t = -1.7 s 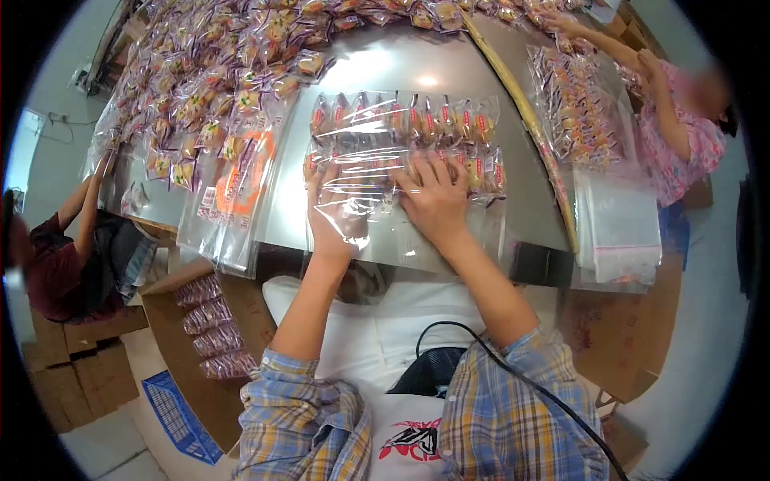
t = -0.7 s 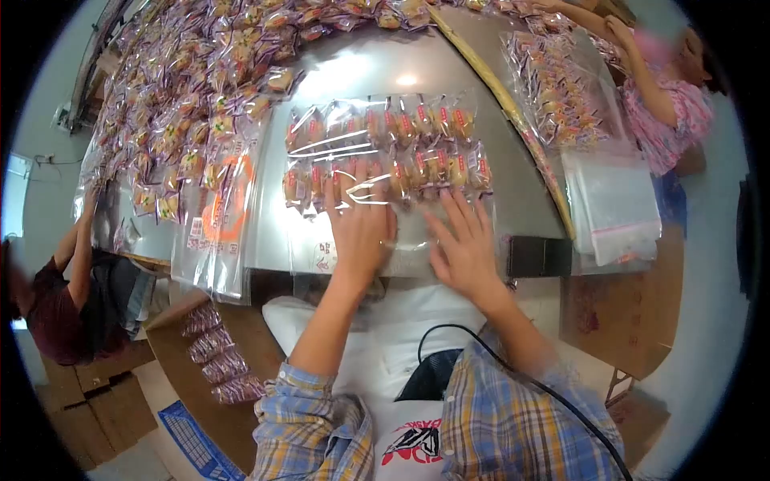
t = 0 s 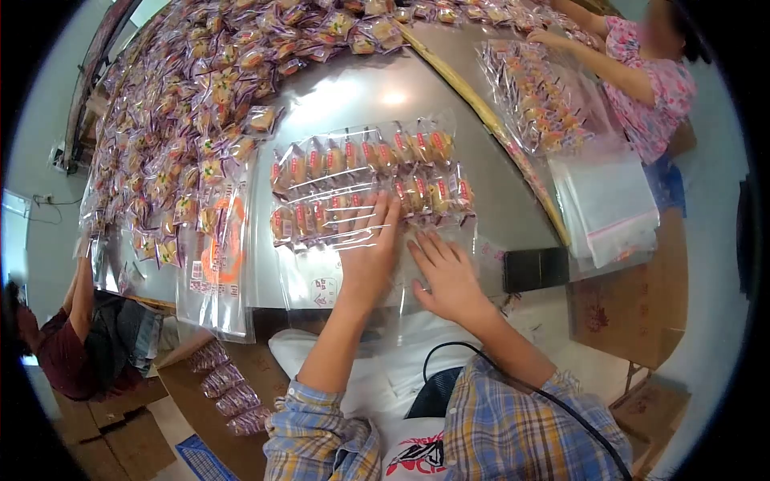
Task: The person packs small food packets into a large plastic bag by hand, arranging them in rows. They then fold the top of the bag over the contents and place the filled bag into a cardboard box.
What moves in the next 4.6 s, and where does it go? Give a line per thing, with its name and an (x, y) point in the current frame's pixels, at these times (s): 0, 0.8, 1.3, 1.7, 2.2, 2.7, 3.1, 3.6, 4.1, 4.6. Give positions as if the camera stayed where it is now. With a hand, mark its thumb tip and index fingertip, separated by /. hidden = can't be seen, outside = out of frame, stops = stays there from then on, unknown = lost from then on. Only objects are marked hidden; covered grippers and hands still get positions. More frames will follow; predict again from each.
large clear plastic bag of packets: (373, 210) (358, 208) (358, 208) (358, 208) (358, 208) (358, 208) (358, 208) (358, 208) (388, 188) (383, 203)
small purple-edged cake packet: hidden hidden hidden hidden hidden hidden hidden hidden (434, 279) (413, 281)
left hand: (391, 233)/(393, 200) (363, 285)/(362, 265) (344, 370)/(322, 355) (324, 318)/(298, 305) (323, 308)/(297, 297) (322, 308)/(299, 296) (316, 318)/(304, 315) (312, 318)/(298, 316) (295, 310)/(302, 293) (353, 346)/(353, 333)
right hand: (417, 283)/(412, 243) (425, 124)/(442, 98) (216, 109)/(231, 52) (231, 117)/(239, 76) (254, 94)/(241, 68) (244, 118)/(208, 111) (248, 102)/(222, 91) (288, 37)/outside (447, 298)/(418, 275) (446, 284)/(397, 277)

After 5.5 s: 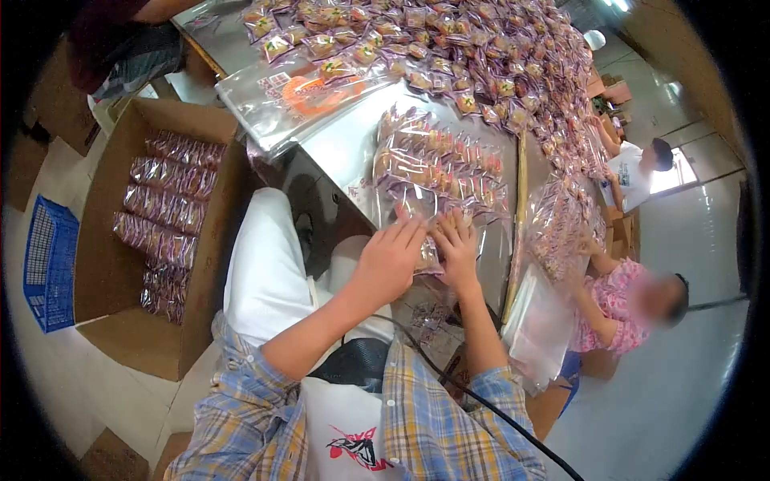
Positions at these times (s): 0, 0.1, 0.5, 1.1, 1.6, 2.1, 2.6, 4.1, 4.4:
large clear plastic bag of packets: (439, 186) (438, 184) (444, 176) (447, 174) (447, 174) (447, 174) (449, 172) (441, 172) (436, 171)
small purple-edged cake packet: (425, 250) (424, 244) (422, 234) (404, 210) (401, 218) (380, 202) (379, 191) (371, 195) (367, 197)
left hand: (410, 258)/(423, 230) (408, 247)/(423, 221) (411, 232)/(422, 204) (405, 229)/(409, 217) (395, 229)/(404, 212) (389, 217)/(378, 174) (387, 202)/(382, 175) (374, 207)/(367, 185) (370, 206)/(364, 185)
right hand: (429, 254)/(429, 228) (431, 249)/(432, 232) (436, 234)/(434, 220) (417, 249)/(423, 237) (411, 232)/(421, 204) (392, 223)/(404, 189) (407, 173)/(403, 145) (449, 189)/(462, 172) (448, 187)/(457, 174)

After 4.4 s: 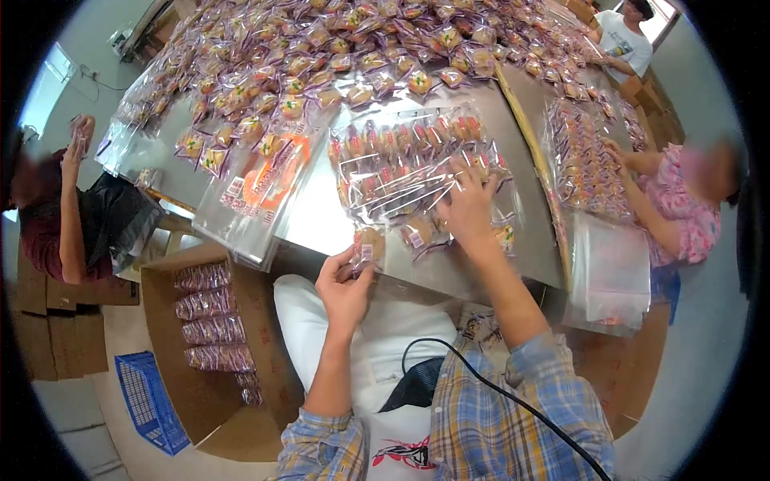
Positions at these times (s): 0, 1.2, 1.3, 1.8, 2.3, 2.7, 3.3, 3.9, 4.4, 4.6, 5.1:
small purple-edged cake packet: (367, 249) (355, 245) (356, 247) (349, 258) (352, 237) stops
small purple-edged cake packet: (419, 234) (402, 233) (402, 239) (385, 239) (384, 235) (374, 227) stops
small purple-edged cake packet: hidden hidden (437, 215) (437, 215) (439, 223) (410, 229) (407, 227) stops
left hand: (369, 263)/(354, 246) (374, 261)/(345, 234) (375, 262)/(345, 237) (368, 271)/(349, 254) (400, 282)/(390, 252) (407, 286)/(403, 262) (416, 292)/(382, 261) (408, 290)/(369, 261) (415, 283)/(364, 261) (414, 279)/(372, 255) (406, 279)/(364, 253)
right hand: (439, 195)/(442, 176) (399, 258)/(393, 223) (404, 255)/(400, 220) (399, 243)/(395, 225) (432, 245)/(433, 220) (409, 247)/(418, 222) (411, 251)/(412, 219) (393, 259)/(396, 228) (390, 256)/(396, 223) (393, 251)/(404, 215) (410, 248)/(410, 220)

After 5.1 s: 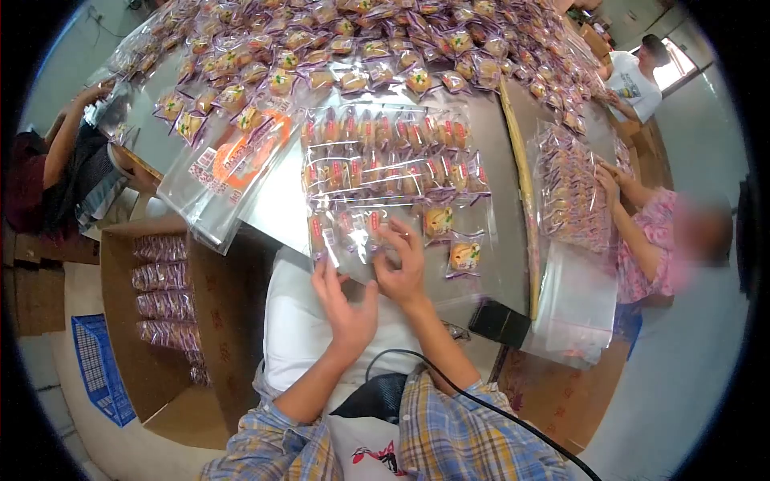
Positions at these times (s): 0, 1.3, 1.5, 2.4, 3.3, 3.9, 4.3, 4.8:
small purple-edged cake packet: (438, 221) (438, 221) (438, 221) (433, 229) (405, 250) (392, 229) stops
small purple-edged cake packet: (464, 256) (464, 256) (464, 256) (464, 256) (464, 256) (448, 267) (432, 230) (417, 231)
left hand: (369, 285)/(329, 252) (373, 296)/(357, 268) (370, 284)/(378, 260) (370, 256)/(374, 235) (393, 266)/(385, 229) (394, 259)/(391, 238) (395, 259)/(390, 240) (395, 256)/(393, 228)
right hand: (378, 253)/(382, 225) (367, 254)/(380, 228) (382, 252)/(385, 232) (430, 238)/(448, 214) (398, 266)/(407, 235) (436, 268)/(451, 255) (433, 253)/(450, 229) (411, 254)/(427, 225)

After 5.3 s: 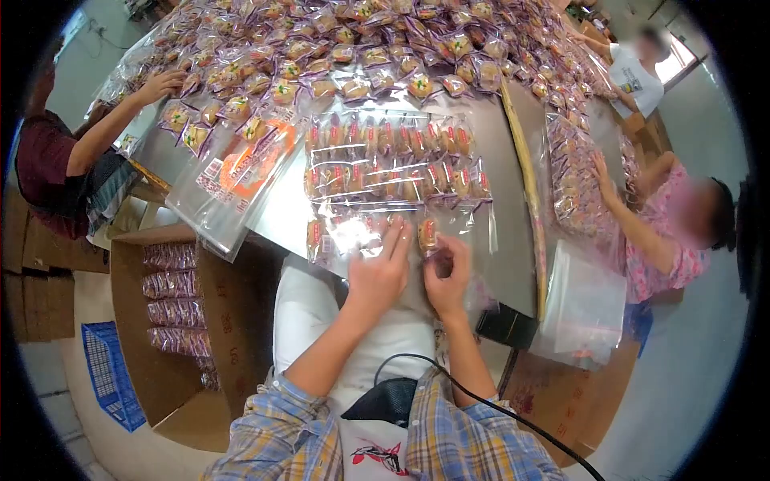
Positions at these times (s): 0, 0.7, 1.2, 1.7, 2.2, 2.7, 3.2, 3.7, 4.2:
bunch of purple-edged cake packets: hidden hidden hidden (406, 76) (394, 84) (360, 86) (457, 110) (453, 279) (444, 288)
left hand: (402, 257)/(407, 227) (402, 256)/(414, 229) (406, 256)/(413, 231) (406, 255)/(412, 237) (407, 255)/(413, 242) (408, 256)/(411, 241) (409, 260)/(415, 235) (412, 259)/(416, 231) (413, 267)/(424, 228)
right hand: (427, 260)/(437, 237) (424, 262)/(431, 238) (452, 260)/(452, 253) (369, 82)/(398, 57) (379, 81)/(392, 65) (347, 92)/(352, 81) (437, 146)/(438, 115) (445, 280)/(448, 255) (435, 294)/(439, 257)

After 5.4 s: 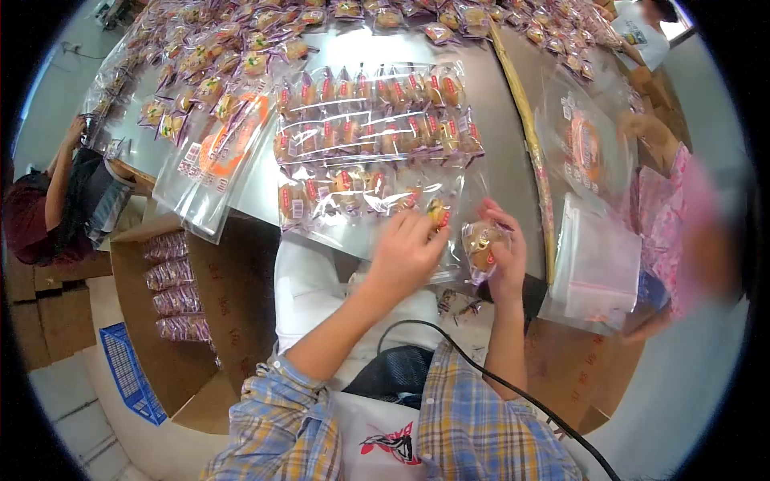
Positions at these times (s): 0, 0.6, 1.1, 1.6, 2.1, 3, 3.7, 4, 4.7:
bunch of purple-edged cake packets: (484, 247) (454, 247) (452, 240) (452, 240) (453, 235) (457, 241) (464, 242) (460, 245) (456, 244)
left hand: (434, 241)/(443, 227) (425, 232)/(430, 207) (428, 238)/(440, 204) (430, 238)/(436, 211) (427, 239)/(427, 212) (433, 246)/(431, 239) (427, 236)/(431, 214) (427, 239)/(435, 211) (436, 246)/(448, 215)
right hand: (499, 244)/(489, 208) (435, 256)/(466, 223) (426, 251)/(439, 234) (446, 264)/(446, 230) (457, 253)/(454, 223) (457, 240)/(476, 221) (467, 250)/(474, 236) (439, 239)/(463, 218) (456, 227)/(460, 214)

